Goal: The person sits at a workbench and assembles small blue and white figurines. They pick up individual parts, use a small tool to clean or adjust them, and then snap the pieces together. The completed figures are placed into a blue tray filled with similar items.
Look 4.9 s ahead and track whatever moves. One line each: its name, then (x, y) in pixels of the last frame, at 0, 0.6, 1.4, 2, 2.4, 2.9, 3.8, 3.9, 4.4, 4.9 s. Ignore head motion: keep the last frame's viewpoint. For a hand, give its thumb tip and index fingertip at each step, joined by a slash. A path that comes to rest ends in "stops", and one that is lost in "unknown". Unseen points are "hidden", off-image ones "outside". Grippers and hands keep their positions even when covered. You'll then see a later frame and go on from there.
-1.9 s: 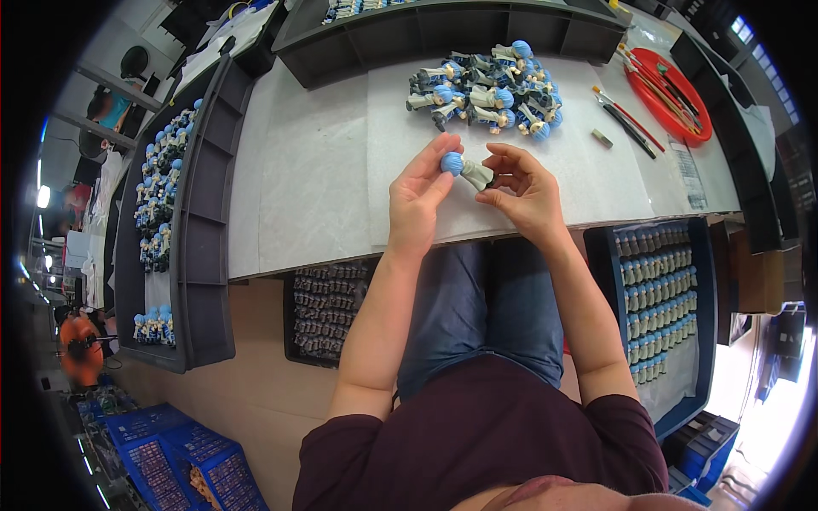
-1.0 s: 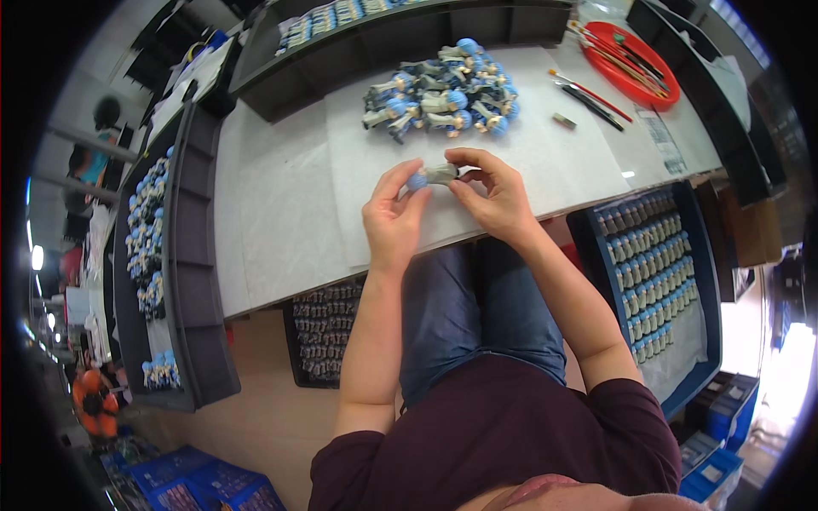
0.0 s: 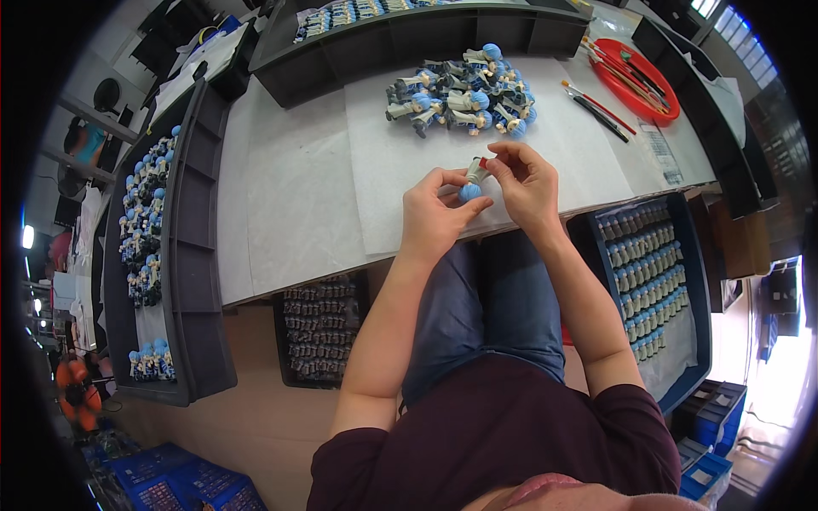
blue-haired figurine: (474, 179) (477, 182) (472, 188) (473, 193) (477, 185) (476, 183) (483, 187) (483, 186) (646, 212) (660, 336)
small red eraser block: (484, 164) (512, 169) (475, 178) (478, 176) (541, 170) (540, 185) (565, 143) stops
left hand: (487, 198)/(469, 183) (477, 201)/(467, 186) (481, 202)/(469, 189) (482, 203)/(472, 190) (474, 197)/(468, 175) (472, 196)/(463, 172) (471, 204)/(469, 178) (472, 204)/(469, 178) (444, 192)/(445, 167) (438, 184)/(438, 164)
right hand: (492, 160)/(492, 148) (518, 164)/(523, 156) (492, 174)/(499, 172) (490, 165)/(502, 165) (545, 165)/(560, 172) (546, 179)/(562, 188) (557, 133)/(564, 127) (550, 138)/(558, 128) (648, 231)/(657, 221) (662, 339)/(667, 337)

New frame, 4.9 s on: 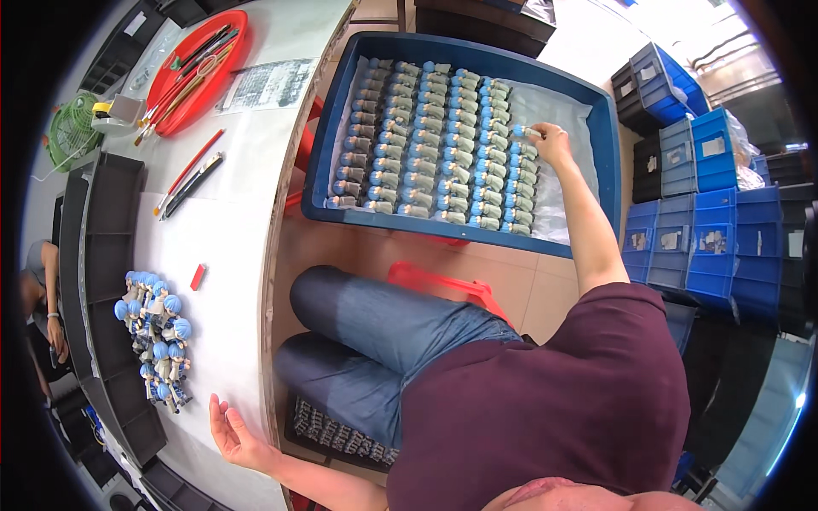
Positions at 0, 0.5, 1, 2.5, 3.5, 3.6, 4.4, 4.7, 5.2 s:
blue-haired figurine: hidden hidden (167, 391) (224, 423) (223, 419) (225, 419) (223, 415) stops
left hand: (227, 411)/(212, 400) (238, 397)/(225, 392) (168, 394)/(157, 388) (213, 435)/(204, 421) (214, 434)/(206, 420) (214, 434)/(206, 420) (217, 427)/(207, 417) (223, 431)/(202, 426) (231, 428)/(203, 425)
right hand: (531, 136)/(534, 126) (509, 106)/(514, 95) (206, 398)/(192, 393) (243, 425)/(219, 412) (245, 421)/(218, 409) (245, 420)/(219, 409) (238, 406)/(209, 403) (233, 407)/(197, 400) (228, 406)/(198, 394)

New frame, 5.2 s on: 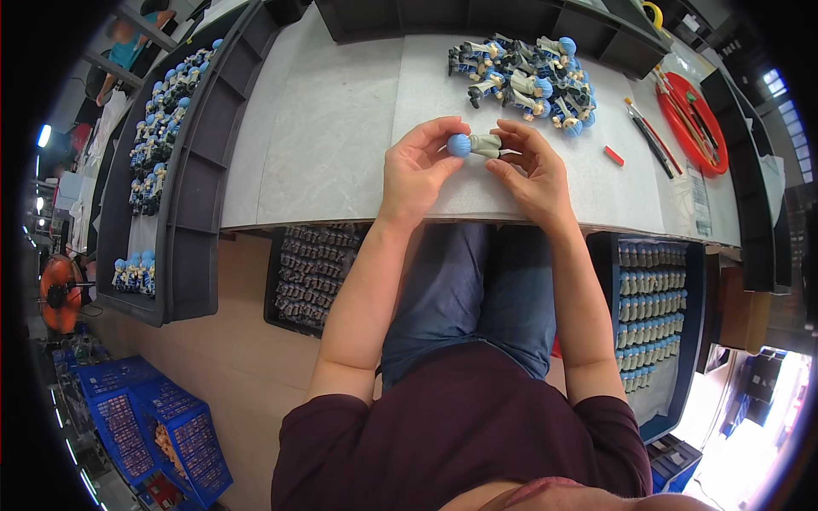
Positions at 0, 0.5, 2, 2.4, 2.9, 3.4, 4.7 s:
left hand: (461, 161)/(460, 120) (462, 161)/(461, 121) (464, 153)/(464, 120) (467, 152)/(464, 122) (467, 152)/(466, 122) (467, 151)/(466, 123) (475, 147)/(467, 140)

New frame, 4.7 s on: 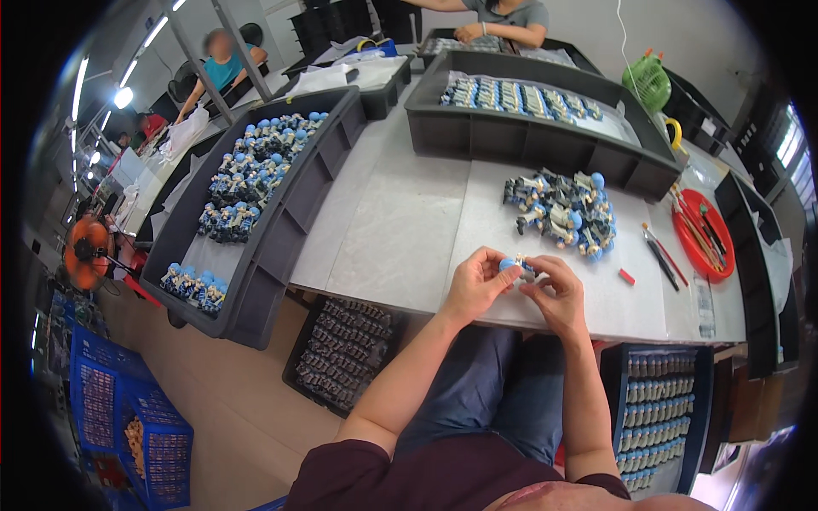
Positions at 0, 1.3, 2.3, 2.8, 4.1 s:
blue-haired figurine: (518, 268) (656, 476) (667, 476) hidden hidden
left hand: (516, 268)/(510, 261) (476, 239)/(475, 235) (484, 244)/(485, 239) (480, 255)/(479, 247) (531, 189)/(538, 173)
right hand: (523, 285)/(528, 258) (654, 480)/(657, 481) (633, 452)/(638, 446) (640, 473)/(647, 468) (534, 280)/(533, 267)

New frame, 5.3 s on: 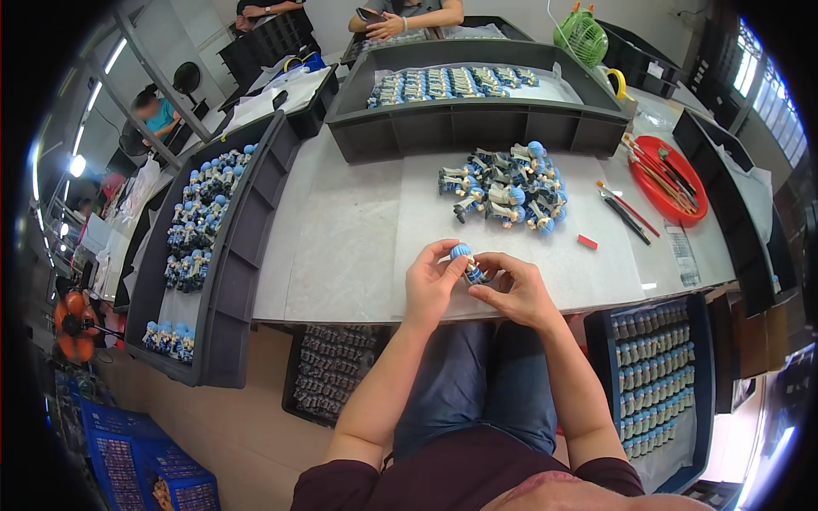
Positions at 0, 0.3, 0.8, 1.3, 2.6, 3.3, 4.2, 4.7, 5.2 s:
right hand: (474, 290)/(476, 260) (477, 287)/(481, 257) (478, 287)/(482, 256) (477, 287)/(482, 257) (477, 287)/(483, 258) (478, 286)/(484, 259) (545, 253)/(548, 223) unknown

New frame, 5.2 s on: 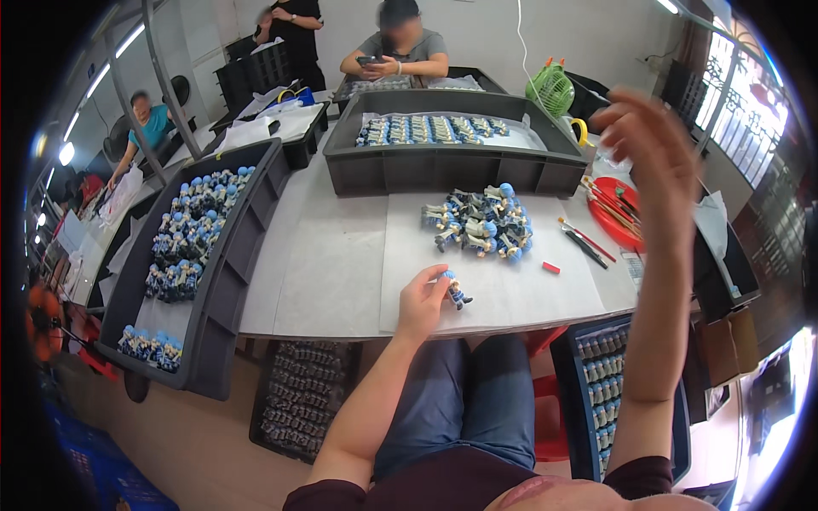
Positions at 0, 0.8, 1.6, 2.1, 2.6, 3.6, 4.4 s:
blue-haired figurine: (455, 290) (447, 289) (459, 294) (466, 296) (441, 299) (449, 287) (458, 284)
right hand: (622, 123)/(613, 93) (458, 232)/(463, 199) (470, 265)/(481, 282) (761, 211)/(750, 205) unknown

